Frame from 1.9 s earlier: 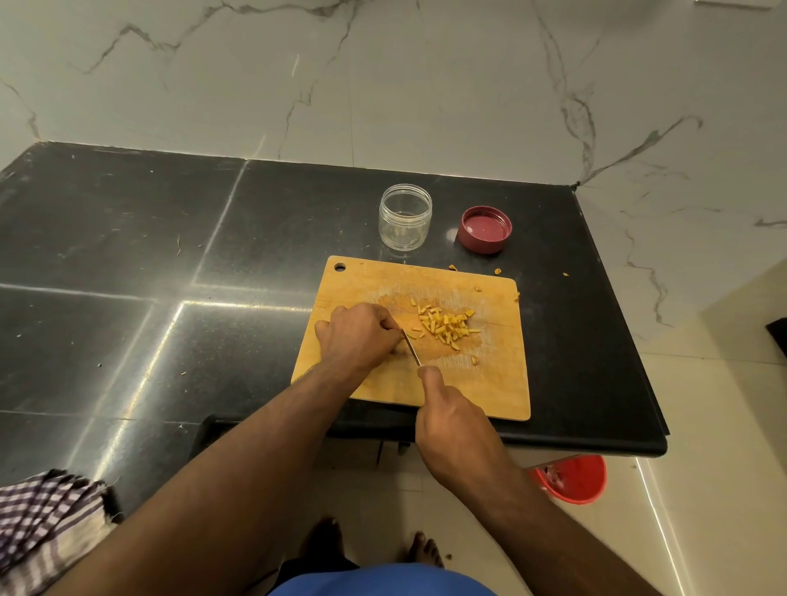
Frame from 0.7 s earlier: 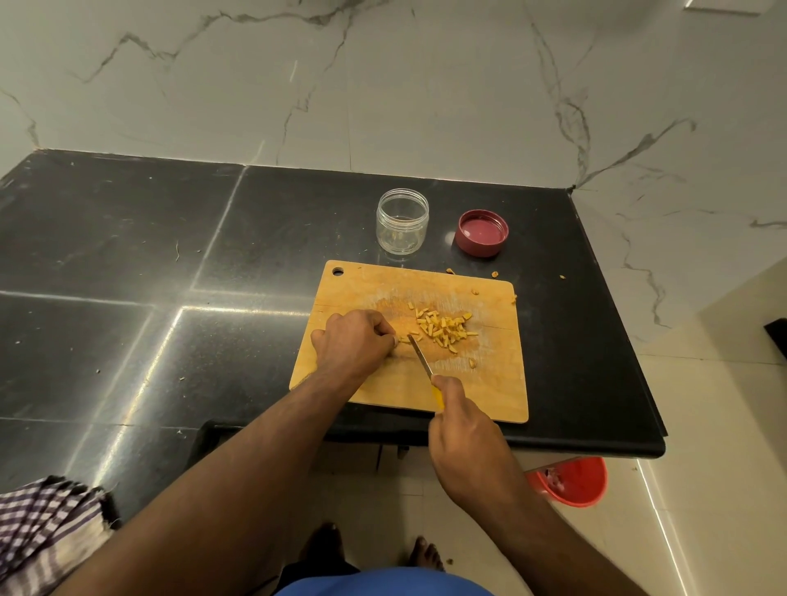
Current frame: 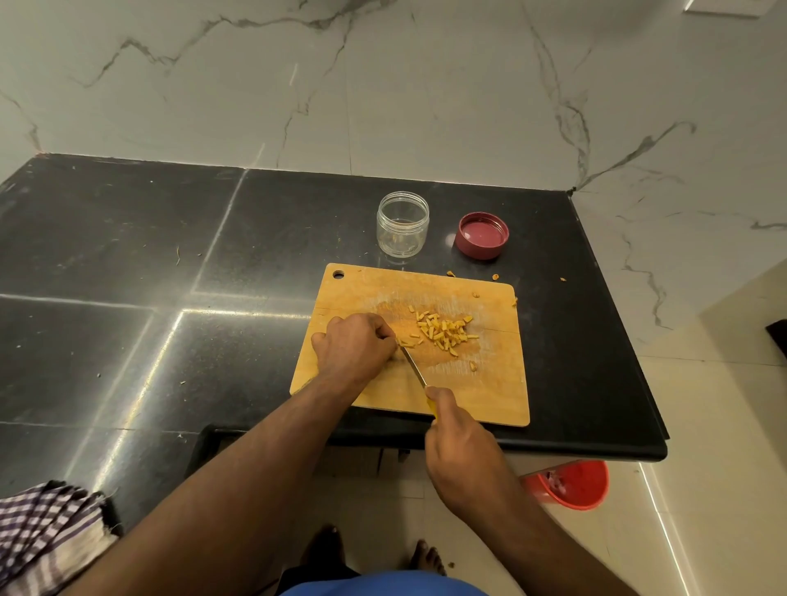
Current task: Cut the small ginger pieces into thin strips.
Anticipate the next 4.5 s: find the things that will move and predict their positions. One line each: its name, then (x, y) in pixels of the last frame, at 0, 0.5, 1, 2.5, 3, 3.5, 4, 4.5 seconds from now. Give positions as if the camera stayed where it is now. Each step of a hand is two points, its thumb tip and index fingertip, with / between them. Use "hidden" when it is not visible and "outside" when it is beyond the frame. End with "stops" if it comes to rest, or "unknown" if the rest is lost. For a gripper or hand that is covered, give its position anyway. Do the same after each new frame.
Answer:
yellow-handled knife: (421, 376) (409, 370) (425, 376) (440, 378) (437, 373) (442, 366) (423, 356) (416, 356)
small ginger slice: hidden (362, 351) (357, 342) (399, 337) stops
left hand: (389, 332)/(390, 334) (348, 331)/(361, 323) (352, 336)/(360, 329) (396, 329)/(402, 327) (390, 335)/(390, 322) (395, 334)/(393, 323) stops
right hand: (429, 418)/(421, 386) (417, 410)/(411, 373) (434, 414)/(429, 378) (452, 417)/(445, 386) (448, 412)/(441, 380) (450, 402)/(445, 372) (435, 393)/(429, 357) (427, 389)/(422, 352)

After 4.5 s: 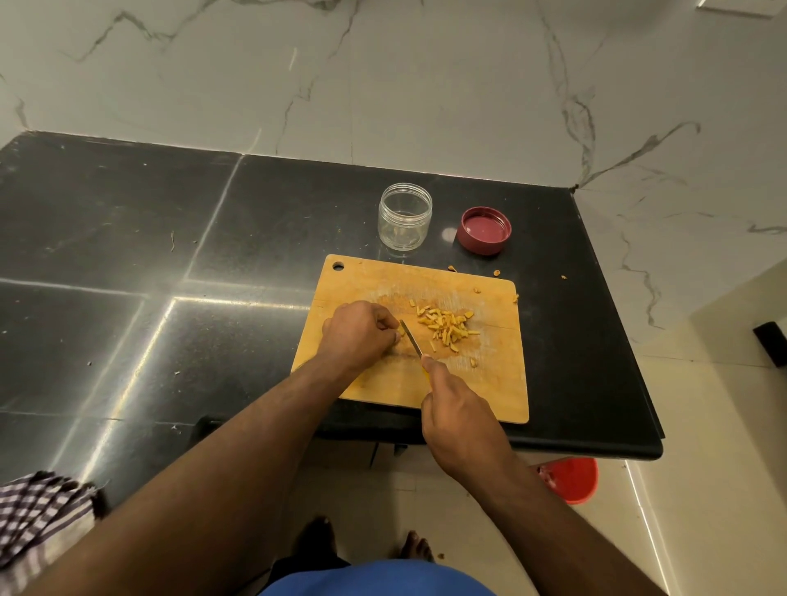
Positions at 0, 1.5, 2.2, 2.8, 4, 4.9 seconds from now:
yellow-handled knife: (418, 351) (426, 356) (425, 367) (419, 351) (411, 349) (410, 348)
right hand: (428, 385)/(423, 348) (435, 391)/(429, 355) (436, 401)/(429, 365) (428, 381)/(421, 347) (421, 382)/(415, 349) (420, 381)/(413, 347)

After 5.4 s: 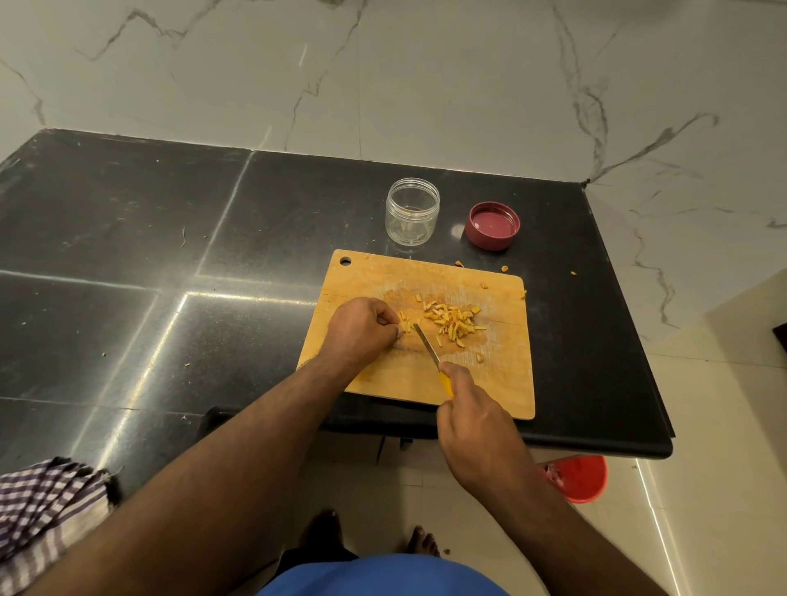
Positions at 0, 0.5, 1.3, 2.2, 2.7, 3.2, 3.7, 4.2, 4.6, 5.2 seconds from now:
yellow-handled knife: (434, 356) (416, 344) (419, 349) (419, 350) (429, 364) (417, 348) (430, 366) (418, 359) (415, 347) (429, 352)
left hand: (398, 326)/(396, 321) (398, 326)/(399, 323) (397, 326)/(397, 325) (396, 325)/(396, 325) (397, 326)/(396, 326) (395, 325)/(395, 327) (395, 325)/(395, 326) (362, 314)/(371, 312) (363, 318)/(372, 313) (362, 337)/(370, 329)
right hand: (441, 392)/(436, 355) (423, 378)/(418, 344) (428, 381)/(423, 346) (429, 384)/(423, 349) (440, 401)/(432, 366) (427, 380)/(420, 347) (443, 404)/(434, 371) (435, 398)/(428, 362) (422, 386)/(418, 349) (438, 394)/(435, 358)

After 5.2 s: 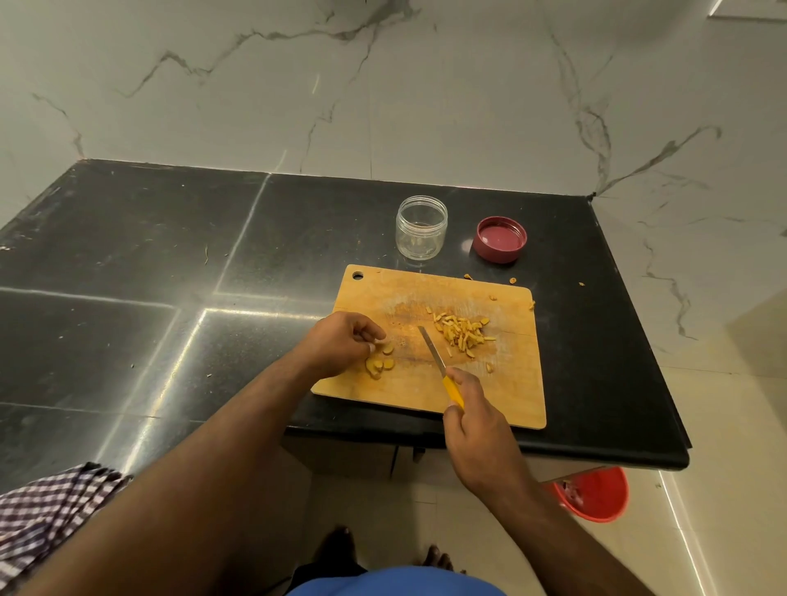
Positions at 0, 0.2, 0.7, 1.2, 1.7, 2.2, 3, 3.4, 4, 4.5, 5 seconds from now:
yellow-handled knife: (439, 361) (433, 362) (424, 376) (421, 373) (457, 362) (447, 360) (437, 361) (449, 368) (437, 363) (438, 361) (439, 370)
small ginger slice: (373, 367) (373, 367) (364, 356) (373, 332) (414, 342) stops
left hand: (374, 347)/(382, 340) (376, 368)/(376, 356) (360, 348)/(376, 347) (373, 333)/(382, 318) (408, 328)/(411, 316) (414, 338)/(416, 329) (413, 337)/(416, 332) (413, 338)/(415, 332) stops
right hand: (448, 401)/(445, 367) (444, 402)/(439, 367) (436, 411)/(429, 376) (441, 410)/(431, 376) (469, 399)/(463, 367) (458, 397)/(452, 362) (446, 397)/(442, 363) (456, 400)/(450, 364) (445, 401)/(441, 366) (446, 392)/(441, 355) (447, 406)/(442, 371)

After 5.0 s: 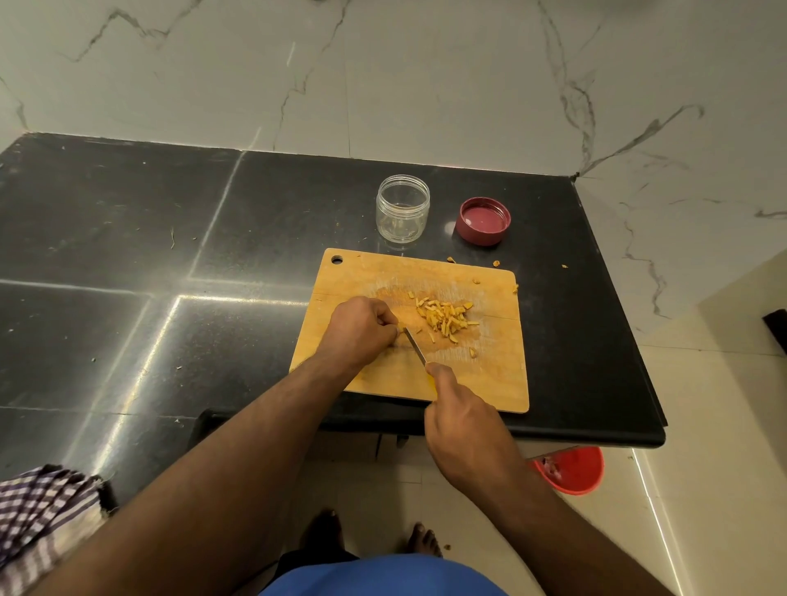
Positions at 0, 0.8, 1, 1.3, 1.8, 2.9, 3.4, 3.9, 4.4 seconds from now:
yellow-handled knife: (422, 358) (416, 351) (429, 362) (417, 350) (419, 359) (425, 364) (412, 344) (428, 356) (409, 344)
right hand: (430, 395)/(426, 358) (425, 387)/(420, 355) (437, 396)/(432, 360) (426, 385)/(421, 348) (427, 394)/(422, 360) (433, 397)/(428, 362) (419, 376)/(415, 341) (435, 391)/(431, 355) (417, 379)/(412, 346)

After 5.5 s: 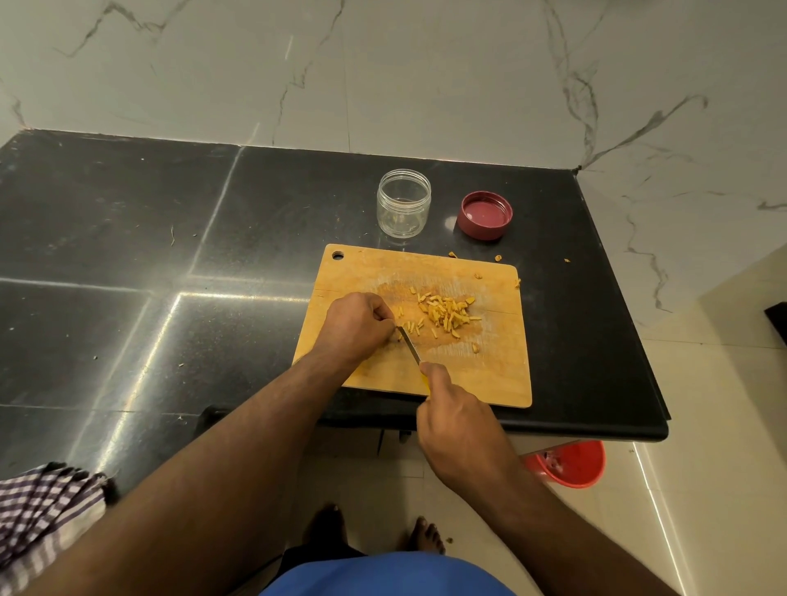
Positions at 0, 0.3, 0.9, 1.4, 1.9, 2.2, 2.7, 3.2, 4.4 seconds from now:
left hand: (390, 319)/(392, 321) (388, 320)/(392, 319) (387, 319)/(391, 321) (387, 319)/(388, 321) (387, 320)/(388, 321) (377, 316)/(385, 313) (371, 311)/(381, 305) (361, 312)/(368, 306) (362, 352)/(359, 348)

